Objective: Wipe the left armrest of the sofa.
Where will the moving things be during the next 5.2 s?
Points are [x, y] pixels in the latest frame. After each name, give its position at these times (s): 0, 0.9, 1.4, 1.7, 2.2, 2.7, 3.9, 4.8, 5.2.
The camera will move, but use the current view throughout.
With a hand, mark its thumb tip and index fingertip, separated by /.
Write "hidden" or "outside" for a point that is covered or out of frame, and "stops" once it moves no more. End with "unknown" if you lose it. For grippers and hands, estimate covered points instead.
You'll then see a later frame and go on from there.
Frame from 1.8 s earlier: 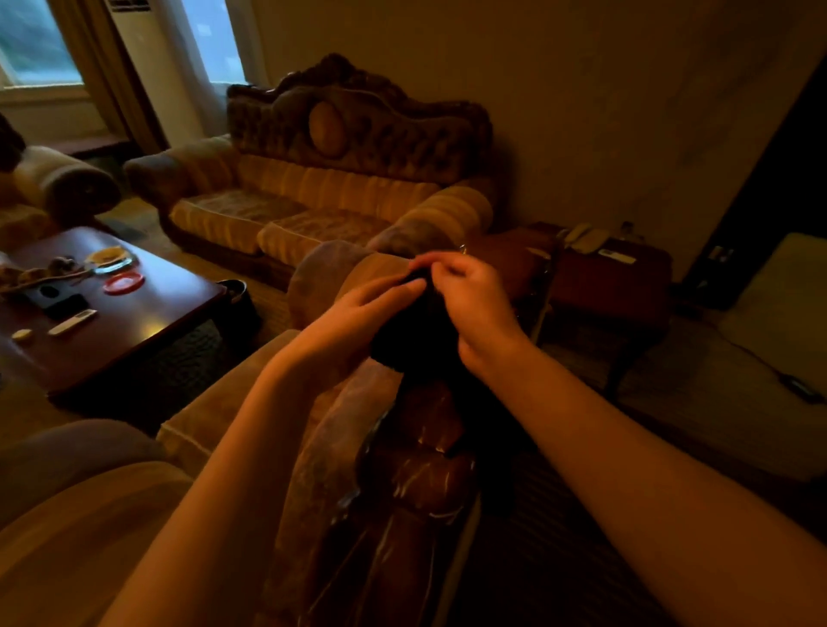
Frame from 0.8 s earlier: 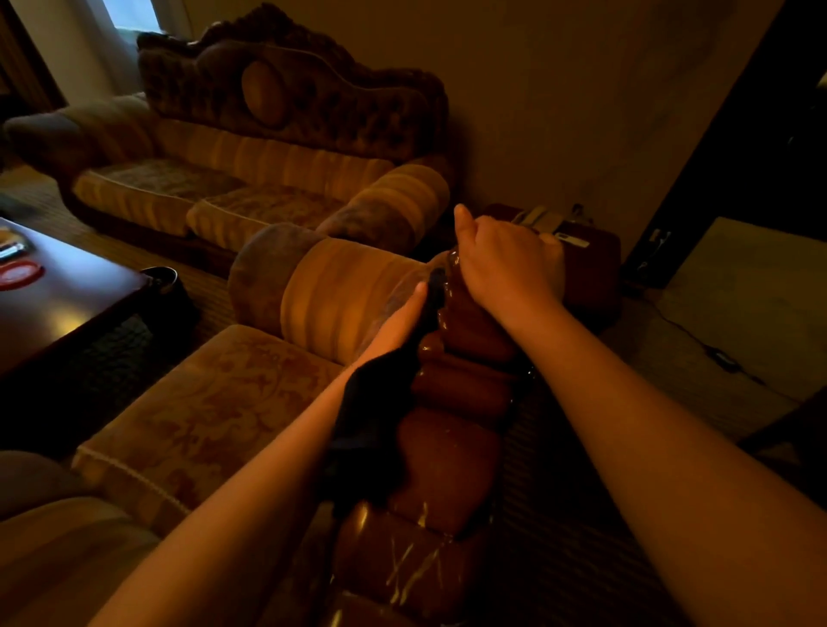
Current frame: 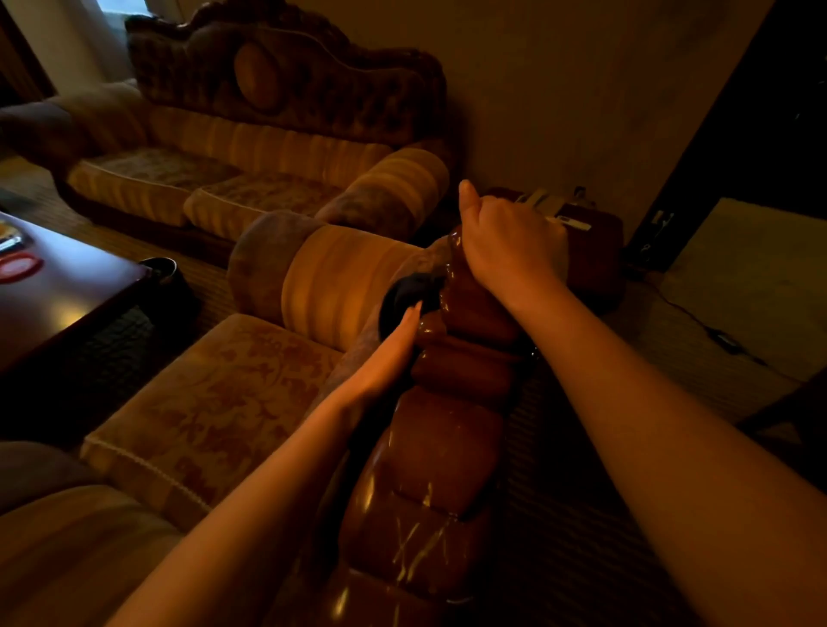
black cleaning cloth: [398, 323] [419, 287] [344, 439] [458, 343] [466, 270] [457, 383] [562, 306] [564, 348] [559, 288]
left hand: [423, 311]/[424, 305] [447, 309]/[430, 305] [367, 367]/[368, 379] [454, 190]/[497, 208] [350, 250]/[401, 283] [410, 328]/[436, 341] [568, 229]/[540, 227] [551, 231]/[522, 236] [550, 231]/[523, 236]
right hand: [465, 181]/[475, 229] [479, 170]/[477, 211] [424, 254]/[418, 282] [442, 245]/[490, 140] [422, 292]/[424, 250] [465, 393]/[457, 334] [579, 265]/[579, 236] [539, 339]/[562, 305] [547, 271]/[561, 268]

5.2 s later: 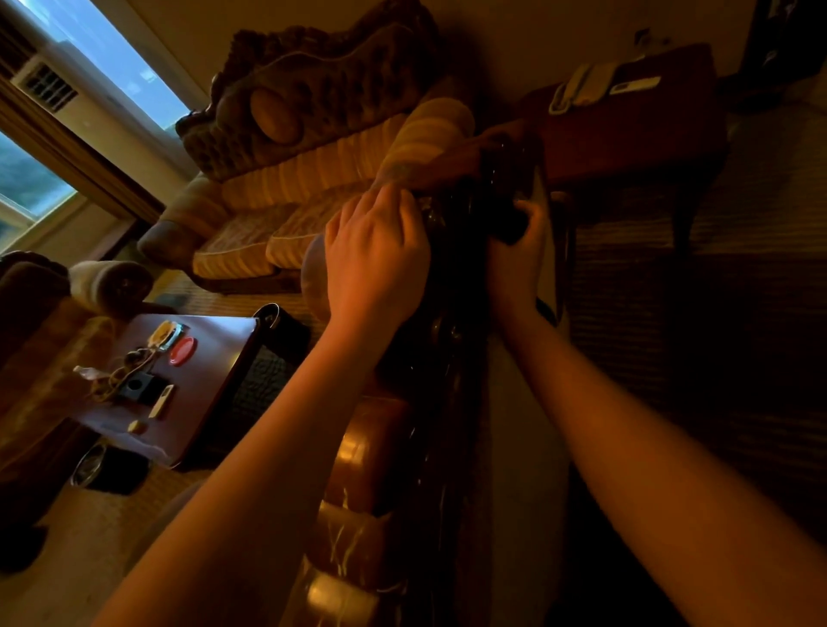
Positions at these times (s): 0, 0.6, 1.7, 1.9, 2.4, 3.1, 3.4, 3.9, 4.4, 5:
black cleaning cloth: [507, 226] [496, 323] [513, 241] [504, 232] [479, 291] [496, 367] [513, 230] [455, 435] [305, 417] [394, 423]
left hand: [407, 196]/[413, 201] [409, 196]/[418, 211] [408, 196]/[418, 205] [410, 195]/[419, 205] [406, 196]/[415, 208] [403, 194]/[412, 202] [401, 191]/[413, 199] [355, 188]/[383, 188] [214, 348]/[237, 325] [204, 419]/[237, 399]
right hand: [481, 215]/[504, 201] [464, 329]/[479, 291] [482, 244]/[495, 222] [487, 227]/[502, 200] [449, 300]/[476, 267] [449, 372]/[448, 375] [484, 216]/[496, 214] [401, 480]/[378, 451] [289, 472]/[332, 466] [288, 421]/[320, 403]

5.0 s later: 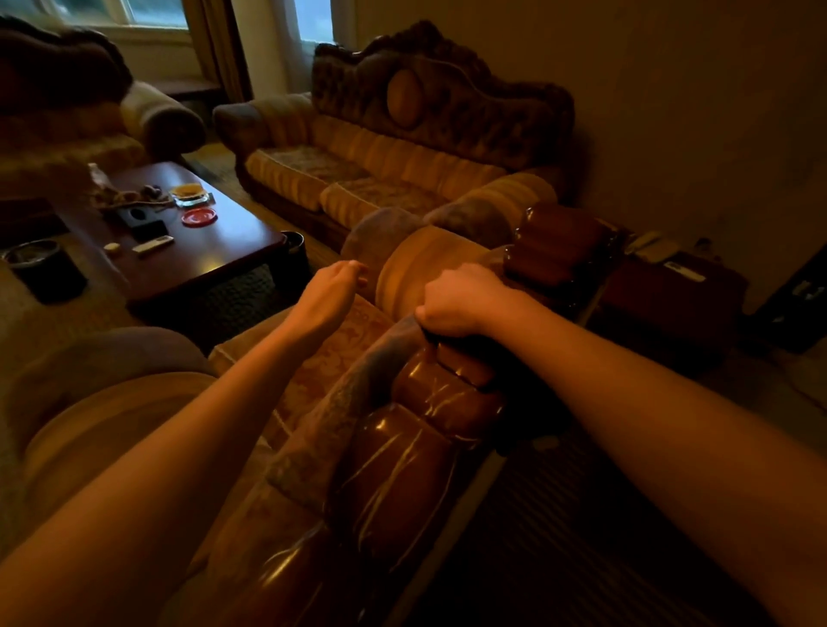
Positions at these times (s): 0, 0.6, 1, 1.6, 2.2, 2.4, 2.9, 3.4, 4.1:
black cleaning cloth: [485, 352] [468, 220] [468, 146] [397, 243] [486, 264] [497, 254] [496, 251] [518, 221] [535, 217]
left hand: [358, 260]/[373, 265] [460, 220]/[453, 190] [408, 176]/[422, 180] [417, 184]/[412, 185] [490, 282]/[503, 269] [485, 273]/[507, 255] [490, 263]/[507, 239] [507, 236]/[521, 217] [519, 240]/[524, 214]
right hand: [417, 301]/[431, 307] [459, 137]/[424, 156] [475, 23]/[445, 56] [509, 165]/[534, 169] [524, 191]/[535, 207] [527, 189]/[533, 214] [529, 186]/[530, 215] [566, 164]/[562, 198] [547, 173]/[536, 209]

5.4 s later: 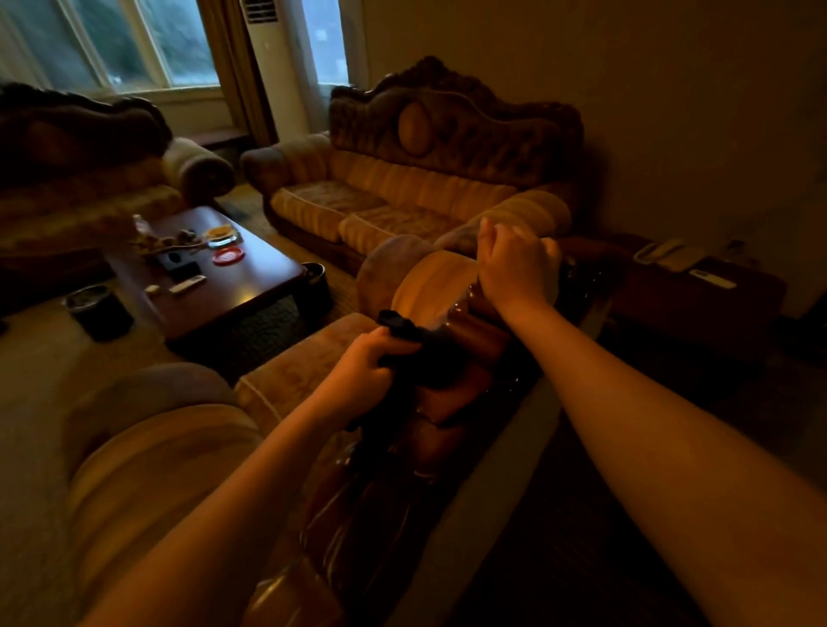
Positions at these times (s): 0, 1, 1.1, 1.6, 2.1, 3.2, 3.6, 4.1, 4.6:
black cleaning cloth: [411, 366] [436, 321] [416, 339] [324, 425] [418, 351] [375, 418] [354, 421] [347, 427] [494, 406]
left hand: [388, 366]/[427, 342] [438, 349]/[457, 330] [418, 371]/[442, 345] [336, 374]/[341, 349] [338, 377]/[357, 384] [308, 425]/[317, 406] [288, 410]/[292, 392] [252, 395]/[268, 385] [458, 359]/[461, 332]
right hand: [489, 218]/[490, 244] [439, 272]/[429, 288] [441, 275]/[428, 291] [310, 340]/[338, 303] [403, 347]/[405, 317] [371, 464]/[362, 424] [319, 432]/[340, 416] [312, 426]/[339, 415] [486, 394]/[501, 363]

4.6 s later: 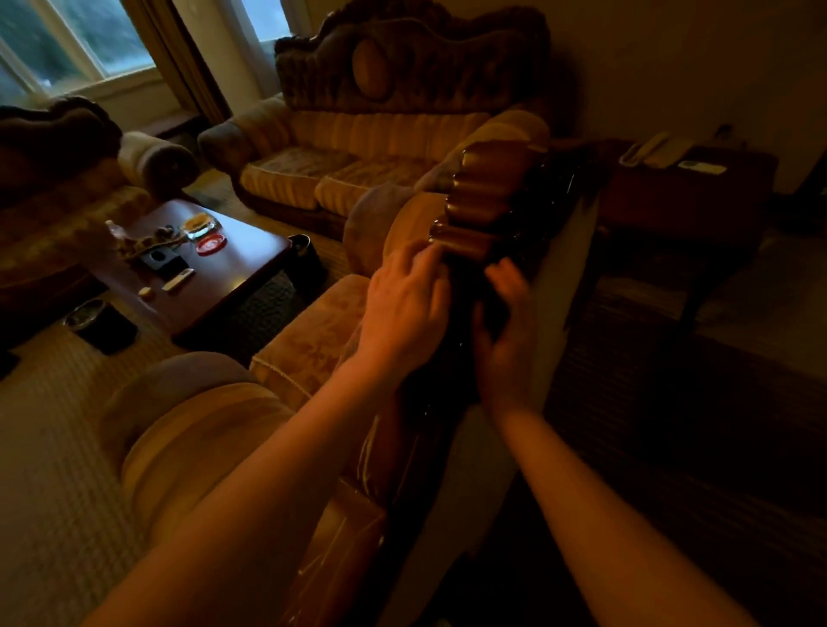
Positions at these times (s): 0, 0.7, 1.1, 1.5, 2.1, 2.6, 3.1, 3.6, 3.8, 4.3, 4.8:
black cleaning cloth: [488, 308] [552, 250] [512, 275] [473, 327] [506, 302] [481, 323] [355, 341] [360, 364] [342, 407] [378, 388] [354, 341]
left hand: [445, 266]/[445, 244] [463, 268]/[463, 232] [437, 266]/[446, 231] [442, 269]/[450, 233] [434, 267]/[449, 234] [407, 255]/[417, 239] [235, 386]/[250, 371] [252, 469]/[273, 471] [253, 491]/[274, 495] [233, 486]/[257, 496] [247, 459]/[268, 471]
right hand: [478, 295]/[489, 266] [543, 250]/[566, 240] [501, 274]/[528, 240] [456, 341]/[475, 293] [491, 324]/[520, 278] [461, 316]/[482, 280] [347, 361]/[354, 335] [328, 365]/[350, 349] [286, 403]/[328, 389] [329, 360]/[370, 346] [353, 353]/[381, 329]

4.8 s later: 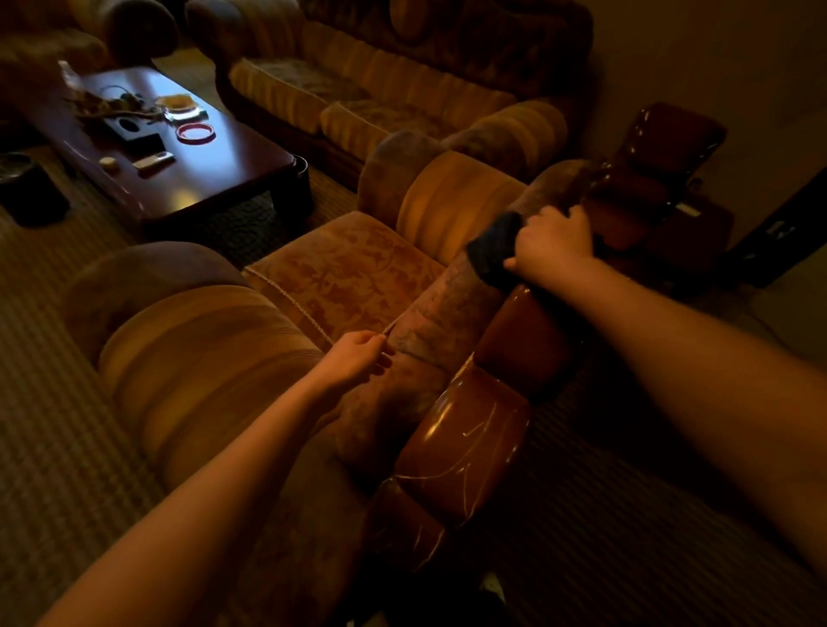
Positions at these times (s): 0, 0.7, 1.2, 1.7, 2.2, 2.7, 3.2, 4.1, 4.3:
black cleaning cloth: [499, 251] [485, 305] [623, 257] [599, 215] [507, 289] [484, 313] [484, 368] [627, 310] [609, 334]
left hand: [382, 334]/[395, 352] [462, 306]/[468, 305] [543, 260]/[544, 230] [491, 240]/[487, 238] [445, 245]/[434, 242] [393, 252]/[403, 265] [432, 302]/[440, 311] [565, 273]/[564, 227] [566, 269]/[563, 229]
right hand: [504, 260]/[525, 246] [487, 269]/[504, 253] [728, 173]/[714, 172] [522, 234]/[509, 205] [506, 270]/[504, 266] [454, 296]/[464, 279] [487, 370]/[492, 360] [631, 315]/[637, 305] [614, 329]/[617, 319]

